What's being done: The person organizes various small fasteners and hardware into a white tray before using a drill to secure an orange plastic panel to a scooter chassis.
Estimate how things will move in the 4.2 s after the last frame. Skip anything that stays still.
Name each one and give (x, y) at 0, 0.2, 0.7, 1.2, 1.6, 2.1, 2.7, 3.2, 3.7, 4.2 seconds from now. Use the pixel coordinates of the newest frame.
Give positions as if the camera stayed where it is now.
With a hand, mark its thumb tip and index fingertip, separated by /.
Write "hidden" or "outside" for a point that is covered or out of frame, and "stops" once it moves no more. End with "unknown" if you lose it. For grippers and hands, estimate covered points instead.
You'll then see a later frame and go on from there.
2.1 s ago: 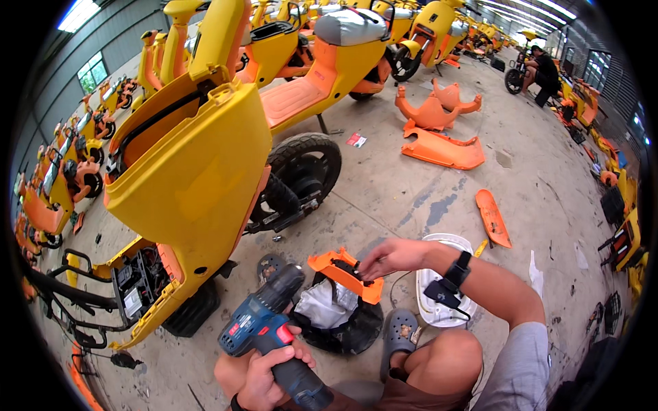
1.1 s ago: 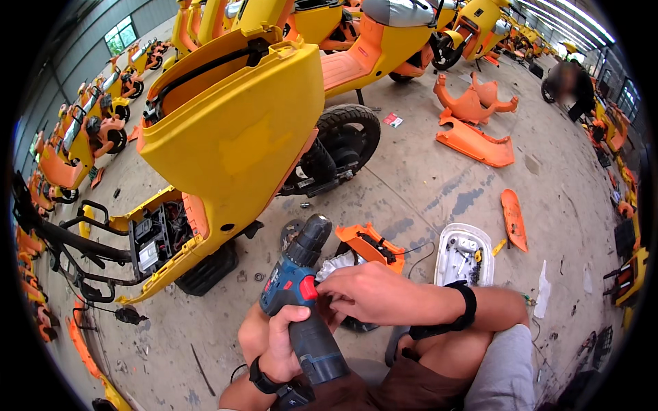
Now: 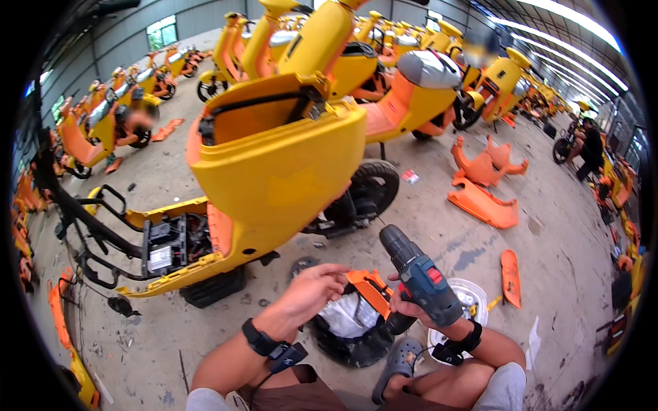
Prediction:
blue and black cordless drill: (422, 283) (422, 288) (404, 282) (470, 365) outside (449, 403) (459, 392) stops
left hand: (338, 284)/(348, 269) (336, 273)/(344, 261) (314, 266)/(322, 267) (303, 266)/(314, 270) (319, 262)/(331, 276) (291, 269)/(306, 274) (289, 274)/(301, 283) (299, 283)/(304, 292) (304, 281)/(311, 291) (304, 279)/(311, 290)
right hand: (395, 307)/(392, 276) (413, 318)/(386, 294) (394, 301)/(395, 298) (458, 378)/(469, 360) outside/(452, 410) outside/(462, 402) (451, 339)/(455, 331) (453, 321)/(458, 313) (460, 322)/(468, 315) (453, 339)/(460, 332)

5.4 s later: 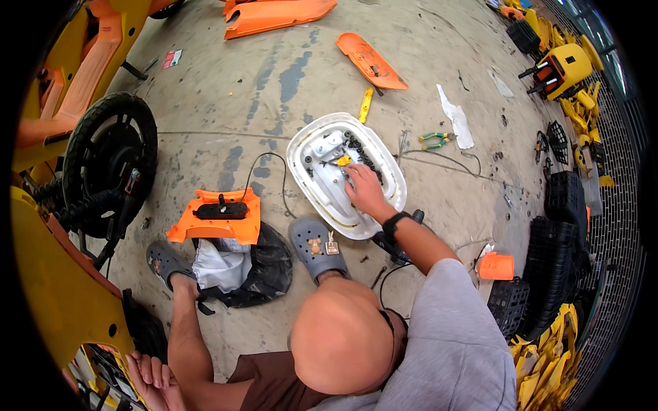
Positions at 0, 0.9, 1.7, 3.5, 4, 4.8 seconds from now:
white plastic parts tray: (345, 175) (336, 176) hidden hidden (326, 172) (326, 172)
left hand: (126, 354)/(137, 362) (130, 370)/(136, 368) (195, 139)/(191, 127) (133, 230)/(137, 216) (151, 215)/(148, 198) (142, 230)/(144, 219)
right hand: (348, 182)/(346, 170) (340, 150)/(337, 132) (220, 82)/(212, 77) (155, 206)/(140, 206) (157, 257)/(143, 252) (175, 230)/(158, 226)

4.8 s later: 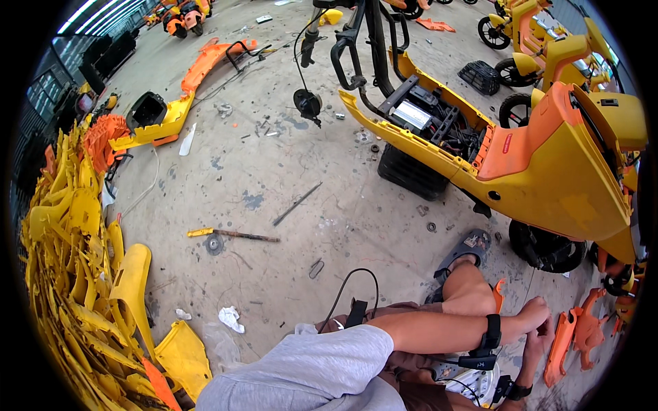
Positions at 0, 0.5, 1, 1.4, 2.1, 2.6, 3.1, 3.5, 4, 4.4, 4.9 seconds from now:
left hand: (545, 311)/(546, 311) (544, 319)/(548, 314) (472, 218)/(477, 219) (247, 153)/(244, 152) (253, 146)/(249, 140) (258, 141)/(255, 139) (259, 142)/(256, 137) (261, 149)/(259, 147) (288, 159)/(290, 154) (352, 174)/(360, 168) (458, 285)/(456, 259)
right hand: (531, 323)/(538, 315) (527, 328)/(534, 320) (553, 321)/(556, 319) (541, 361)/(544, 359) (432, 371)/(430, 372) (379, 336)/(376, 339) (376, 341)/(374, 345) (370, 339)/(368, 344) (390, 358)/(386, 363) (438, 395)/(430, 400) (410, 394)/(400, 398)

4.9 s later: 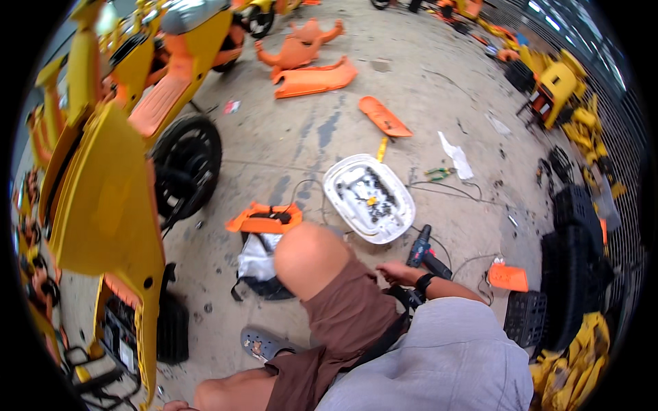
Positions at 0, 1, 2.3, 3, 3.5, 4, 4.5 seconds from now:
blue and black cordless drill: (424, 251) (424, 251) (417, 192) (158, 252) (155, 263) (172, 270) (173, 275)
left hand: outside/(183, 403) (183, 270)/(187, 259) (200, 281)/(204, 251) (203, 269)/(167, 234) (202, 263)/(203, 260) (198, 277)/(202, 274) (195, 289)/(199, 271)
right hand: (375, 266)/(382, 274) (400, 231)/(399, 222) (426, 184)/(426, 180) (178, 260)/(176, 219) (175, 255)/(177, 226) (182, 224)/(179, 236) (201, 267)/(189, 268)

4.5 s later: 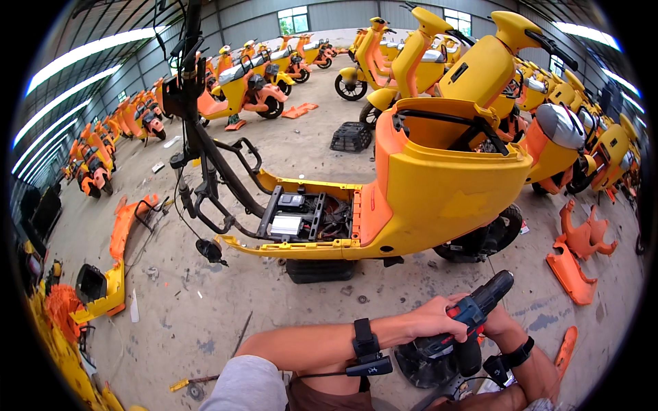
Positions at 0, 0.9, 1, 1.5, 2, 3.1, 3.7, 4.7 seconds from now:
blue and black cordless drill: (473, 311) (444, 275) (443, 274) (454, 294) (451, 309) (456, 309) (454, 316) (444, 306)
small metal driver bit: hidden hidden hidden hidden hidden hidden (456, 304) (434, 288)
left hand: (469, 333)/(472, 325) (453, 298)/(452, 283) (454, 296)/(452, 281) (461, 276)/(456, 254) (460, 301)/(452, 296) (464, 301)/(454, 303) (467, 312)/(464, 306) (458, 291)/(443, 284)
right hand: (460, 316)/(451, 303) (496, 275)/(478, 297) (497, 272)/(478, 296) (506, 276)/(493, 293) (502, 286)/(490, 287) (499, 264)/(493, 256) (470, 298)/(465, 293) (446, 336)/(452, 305)

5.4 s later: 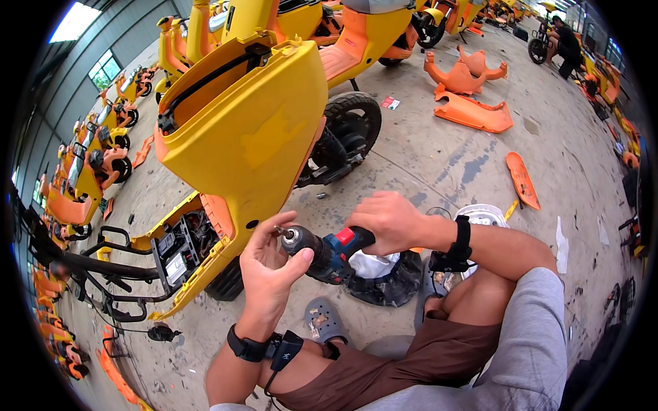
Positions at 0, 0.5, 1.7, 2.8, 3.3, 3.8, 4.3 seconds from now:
small metal driver bit: (285, 232) (285, 242) (284, 219) (281, 222) (281, 233) stops
left hand: (314, 251)/(290, 219) (313, 257)/(284, 222) (299, 245)/(271, 214) (293, 240)/(265, 208) (306, 250)/(277, 216) (298, 247)/(275, 224) (309, 247)/(289, 227)

